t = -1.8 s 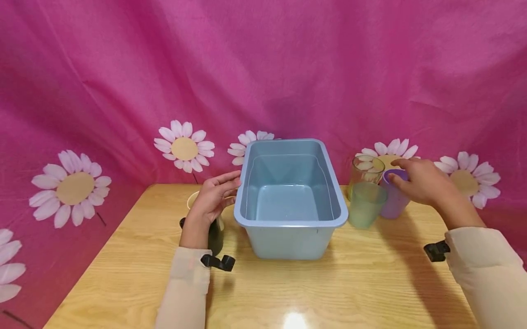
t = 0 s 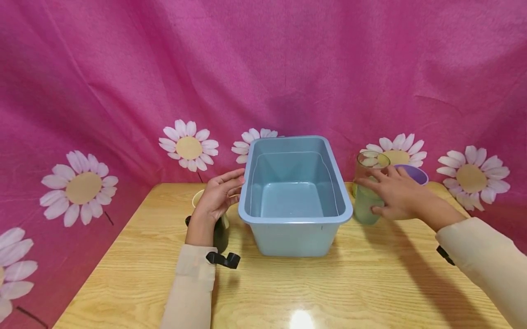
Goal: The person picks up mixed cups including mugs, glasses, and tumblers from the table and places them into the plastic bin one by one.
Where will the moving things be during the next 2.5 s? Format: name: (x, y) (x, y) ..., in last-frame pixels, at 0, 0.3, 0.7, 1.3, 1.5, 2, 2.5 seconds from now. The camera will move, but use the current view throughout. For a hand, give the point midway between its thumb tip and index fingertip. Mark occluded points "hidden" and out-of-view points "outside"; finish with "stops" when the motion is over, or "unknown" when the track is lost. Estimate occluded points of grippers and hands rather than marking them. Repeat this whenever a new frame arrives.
frosted green plastic cup: (367, 203) (367, 203) (366, 202) (367, 199) (371, 193) (382, 178) (383, 159)
right hand: (360, 194) (361, 194) (359, 196) (362, 191) (364, 185) (373, 168) (374, 149)

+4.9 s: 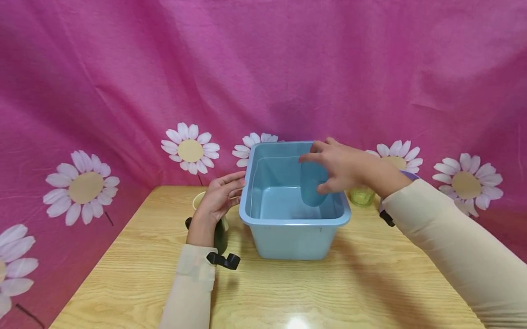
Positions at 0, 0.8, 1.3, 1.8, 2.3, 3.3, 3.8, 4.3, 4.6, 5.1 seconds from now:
frosted green plastic cup: (314, 184) (308, 204) (305, 209) stops
right hand: (310, 175) (304, 204) (303, 210) (301, 211) (301, 208) (306, 189) (318, 181) (340, 171) (354, 170) (370, 171)

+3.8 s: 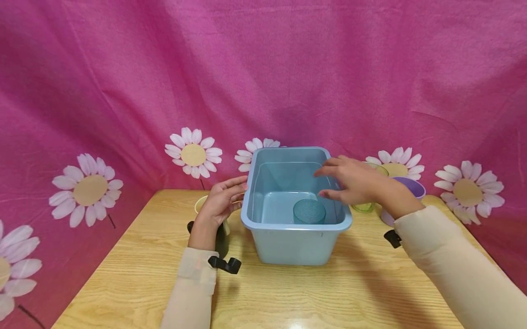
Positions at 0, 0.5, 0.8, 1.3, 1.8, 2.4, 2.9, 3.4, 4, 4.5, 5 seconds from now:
purple plastic cup: (407, 193) (407, 193) (407, 193) (407, 193) (407, 193) (397, 203) (398, 203) (397, 204) (400, 205) (407, 200) (412, 190)
right hand: (319, 186) (342, 176) (355, 176) (371, 177) (383, 179) (386, 184) (387, 187) (388, 188) (389, 187) (396, 183) (400, 174)

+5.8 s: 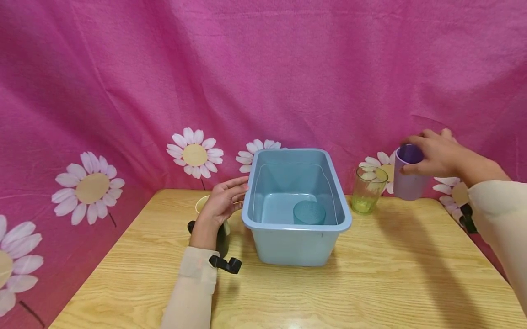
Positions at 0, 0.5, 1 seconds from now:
purple plastic cup: (411, 173) (400, 163) (383, 155)
right hand: (399, 158) (386, 150) (371, 143)

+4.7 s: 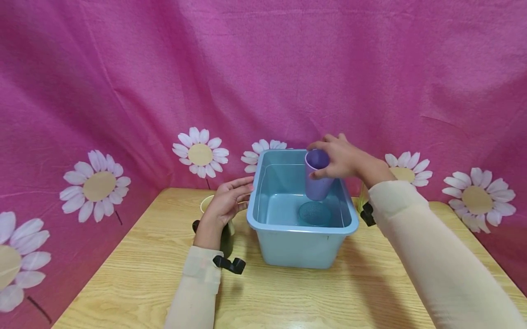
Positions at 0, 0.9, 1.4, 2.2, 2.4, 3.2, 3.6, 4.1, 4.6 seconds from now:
purple plastic cup: (319, 175) (317, 184) (316, 188) (315, 192) (315, 194) stops
right hand: (311, 164) (309, 178) (309, 185) (309, 193) (309, 194) (308, 198) (308, 198) (308, 197) (309, 191)

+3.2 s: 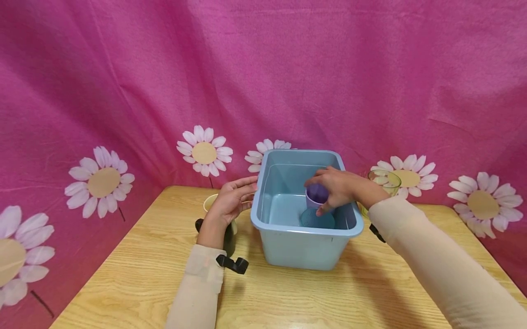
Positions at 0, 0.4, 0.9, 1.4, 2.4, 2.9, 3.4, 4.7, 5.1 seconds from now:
clear yellow-green glass tumbler: (384, 186) (384, 186) (384, 186) (384, 186) (384, 186) (384, 186) (384, 186) (381, 198) (379, 198)
right hand: (312, 199) (312, 199) (312, 198) (313, 192) (329, 170) (346, 163) (361, 169) (369, 182) (369, 182)

